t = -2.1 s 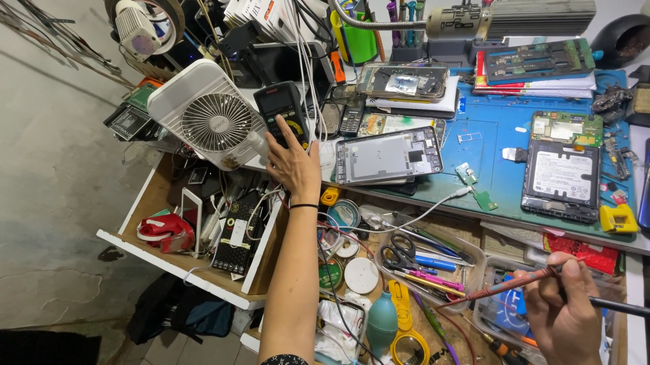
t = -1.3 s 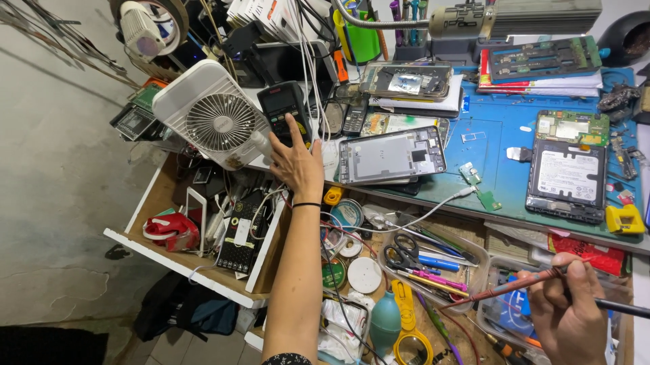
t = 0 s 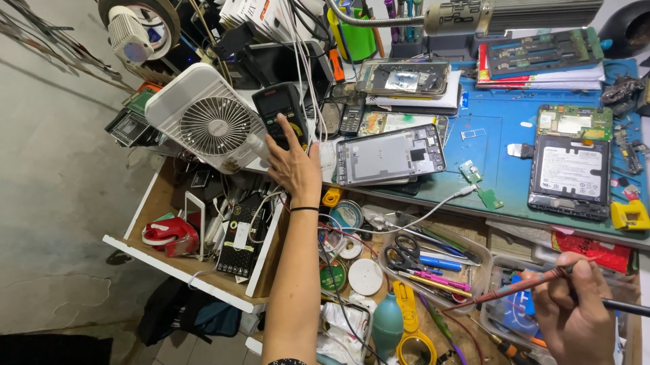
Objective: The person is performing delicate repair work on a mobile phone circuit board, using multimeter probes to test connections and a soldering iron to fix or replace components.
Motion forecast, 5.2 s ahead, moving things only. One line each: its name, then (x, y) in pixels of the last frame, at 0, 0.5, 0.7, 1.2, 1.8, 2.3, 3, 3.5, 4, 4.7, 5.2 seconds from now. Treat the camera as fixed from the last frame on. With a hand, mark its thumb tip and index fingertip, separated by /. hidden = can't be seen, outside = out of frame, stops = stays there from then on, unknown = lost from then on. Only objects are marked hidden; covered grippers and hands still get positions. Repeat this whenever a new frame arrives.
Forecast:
red multimeter probe: (522, 285) (522, 286) (522, 287) (521, 285) (524, 285) (457, 237) (486, 265) (526, 336) (512, 341) (553, 316) (560, 274)
black multimeter probe: (611, 304) (611, 305) (611, 305) (610, 303) (590, 309) (606, 307) (601, 297) (571, 297) (535, 271) (522, 337) (541, 325)
left hand: (317, 144)/(279, 119) (317, 145)/(279, 119) (317, 145)/(280, 119) (317, 145)/(279, 120) (518, 307)/(527, 267) (454, 259)/(462, 215) (480, 284)/(498, 267) (520, 306)/(531, 285) (516, 279)/(524, 269) (510, 322)/(529, 313) (515, 302)/(517, 295)
right hand: (582, 266)/(558, 264) (580, 266)/(557, 263) (579, 266)/(557, 264) (579, 266)/(556, 265) (557, 281)/(532, 271) (598, 271)/(570, 281) (575, 279)/(558, 262) (540, 307)/(518, 266) (515, 310)/(505, 296) (590, 286)/(561, 254) (524, 286)/(520, 269)

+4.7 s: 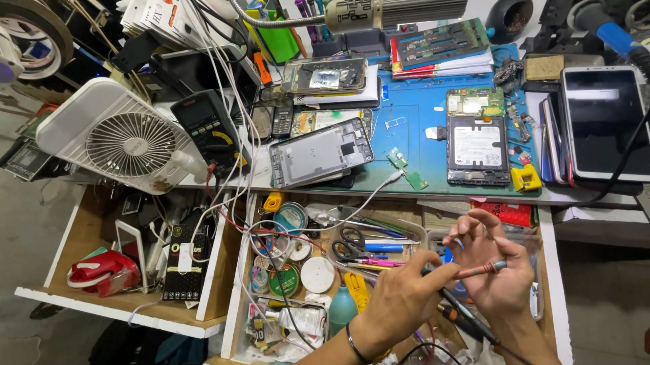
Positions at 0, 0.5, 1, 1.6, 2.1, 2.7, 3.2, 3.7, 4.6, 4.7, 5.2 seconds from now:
red multimeter probe: (472, 272) (474, 234) (529, 241) (517, 241) (516, 238) (461, 224) (429, 205) (431, 206) (434, 210) stops
black multimeter probe: (450, 296) (461, 282) (356, 251) (392, 209) (390, 209) (393, 208) (380, 207) (371, 196) stops
white charging cable: (342, 221) (342, 221) (342, 221) (327, 228) (327, 227) (323, 229) (318, 228) stops
left hand: (440, 284)/(453, 273) (439, 265)/(440, 259) (387, 223)/(402, 213) (388, 177)/(394, 181) (389, 175)/(394, 181) (388, 180)/(393, 183) (391, 183)/(390, 169) (397, 182)/(396, 174) stops
right hand: (497, 239)/(472, 216) (449, 250)/(442, 236) (553, 246)/(521, 207) (512, 230)/(493, 222) (507, 230)/(489, 224) (438, 217)/(430, 205) (418, 201)/(417, 197) (418, 204)/(416, 200) (420, 215)/(414, 204) stops

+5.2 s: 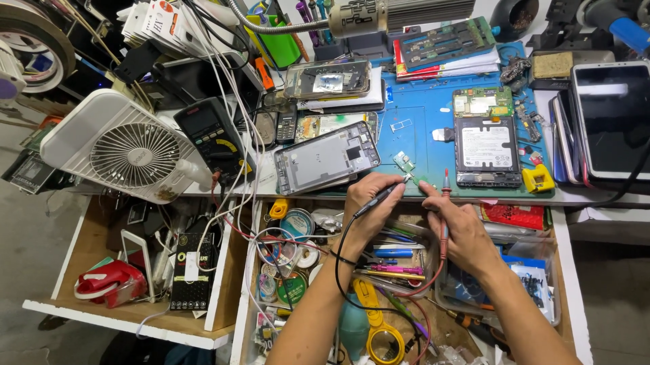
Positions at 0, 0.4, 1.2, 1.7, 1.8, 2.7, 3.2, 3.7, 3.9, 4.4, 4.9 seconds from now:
red multimeter probe: (445, 215) (469, 226) (447, 216) (482, 218) (489, 218) (498, 222) (488, 221) (490, 216) (492, 217) (487, 219) (449, 220)
black multimeter probe: (378, 199) (378, 200) (377, 201) (375, 211) (387, 217) (391, 212) (367, 215) (377, 229) (377, 222) (384, 221) (389, 215)
small green circuit board: (413, 172) (414, 174) (410, 173) (412, 174) (413, 174) (425, 172) (433, 204) (432, 190) (425, 181) (417, 178) (415, 176)
white charging cable: (321, 236) (320, 237) (319, 236) (320, 237) (322, 237) (321, 236) (312, 247) stops
left hand: (402, 185)/(405, 179) (401, 186)/(405, 180) (401, 186)/(403, 181) (402, 188)/(406, 183) (406, 192)/(410, 187) (407, 191)/(414, 186) (412, 220)/(415, 209) (409, 202)/(412, 203) (403, 194)/(406, 195) (393, 193)/(400, 194) (394, 193)/(404, 191)
right hand: (429, 218)/(422, 206) (450, 218)/(441, 194) (433, 211)/(425, 196) (462, 207)/(451, 198) (470, 208)/(459, 200) (479, 209)/(468, 204) (450, 212)/(467, 225) (462, 202)/(468, 221) (467, 203)/(470, 221) (461, 206)/(468, 223) (424, 218)/(436, 219)

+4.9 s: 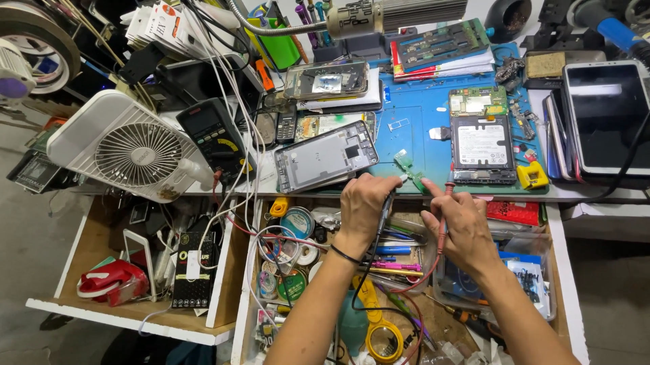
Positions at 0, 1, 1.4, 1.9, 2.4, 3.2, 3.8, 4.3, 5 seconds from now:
red multimeter probe: (445, 215) (431, 192) (430, 194) (431, 195) (432, 195) (433, 195) (433, 195) (464, 199) (463, 211)
black multimeter probe: (386, 211) (386, 210) (379, 209) (379, 193) (377, 184) (377, 187) stops
left hand: (391, 189)/(401, 187) (391, 185)/(401, 184) (393, 187)/(396, 179) (407, 182)/(404, 179) (406, 176)/(404, 172) (396, 177)/(399, 168) (400, 180)/(404, 174) stops
right hand: (421, 213)/(432, 214) (415, 197)/(423, 194) (414, 198)/(420, 194) (414, 198)/(420, 195) (414, 197)/(420, 194) (416, 197)/(422, 195) (416, 197)/(422, 197) (448, 189)/(437, 174) (442, 195)/(445, 187)

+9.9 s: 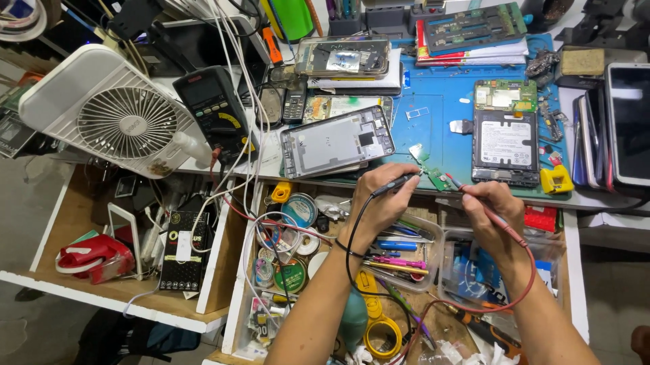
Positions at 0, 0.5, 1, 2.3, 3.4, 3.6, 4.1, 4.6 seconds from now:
right hand: (468, 195)/(467, 188) (463, 194)/(462, 189) (461, 194)/(460, 189) (465, 195)/(463, 190) (466, 199)/(463, 198) (466, 200)/(464, 200) (466, 202)/(464, 200) (464, 198)/(461, 196)

